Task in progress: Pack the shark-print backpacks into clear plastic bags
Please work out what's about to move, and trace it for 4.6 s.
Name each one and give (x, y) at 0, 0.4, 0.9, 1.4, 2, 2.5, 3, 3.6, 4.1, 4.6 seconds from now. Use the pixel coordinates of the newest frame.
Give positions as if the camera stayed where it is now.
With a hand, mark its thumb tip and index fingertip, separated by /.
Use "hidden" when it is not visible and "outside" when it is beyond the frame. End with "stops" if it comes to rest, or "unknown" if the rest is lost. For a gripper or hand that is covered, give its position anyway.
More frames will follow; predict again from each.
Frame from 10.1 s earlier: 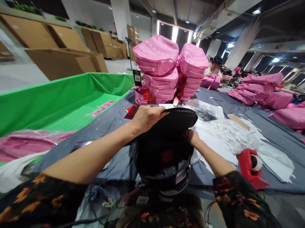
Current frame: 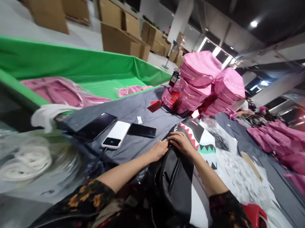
black and white shark-print backpack: (187, 171) (185, 166) (183, 148) (187, 151) (185, 155) (182, 151) (186, 152) (188, 152) (193, 157) (185, 160)
left hand: (168, 145)/(171, 146) (153, 172)/(148, 178) (184, 185)/(180, 194) (179, 184)/(178, 184) (183, 193)/(180, 194) (187, 208)/(183, 206) (195, 200)/(191, 199) (192, 214)/(189, 209) (200, 214)/(192, 216) outside
right hand: (171, 140)/(168, 140) (166, 132)/(169, 136) (193, 161)/(187, 158) (201, 198)/(197, 198) (211, 169)/(208, 168) (184, 202)/(186, 194) (196, 199)/(188, 202) (169, 206)/(167, 216) unknown

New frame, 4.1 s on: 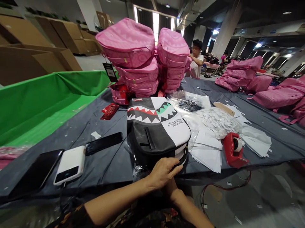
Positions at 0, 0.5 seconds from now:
black and white shark-print backpack: (157, 132) (156, 138)
left hand: (180, 167)/(175, 172) (168, 186)/(163, 191)

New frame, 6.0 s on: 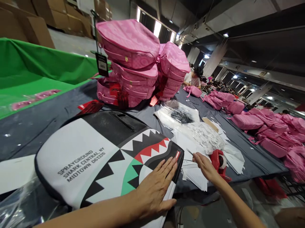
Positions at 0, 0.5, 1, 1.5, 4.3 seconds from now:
black and white shark-print backpack: (112, 165) (107, 164) (106, 163) (107, 164) (113, 165)
small black thread snips: (193, 155) (188, 156) (186, 155) (185, 155) (175, 174)
left hand: (174, 200)/(179, 165) (170, 198)/(178, 170) (170, 198)/(178, 170) (171, 198)/(178, 171) outside
right hand: (194, 153)/(193, 163) (186, 154)/(190, 163) (184, 156)/(188, 160) (182, 154)/(188, 158) (174, 174)/(184, 174)

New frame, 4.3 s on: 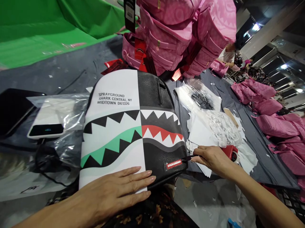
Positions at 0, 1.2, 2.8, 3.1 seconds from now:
right hand: (189, 158)/(197, 161) (187, 159)/(194, 164) (184, 160)/(189, 161) (187, 159)/(192, 161)

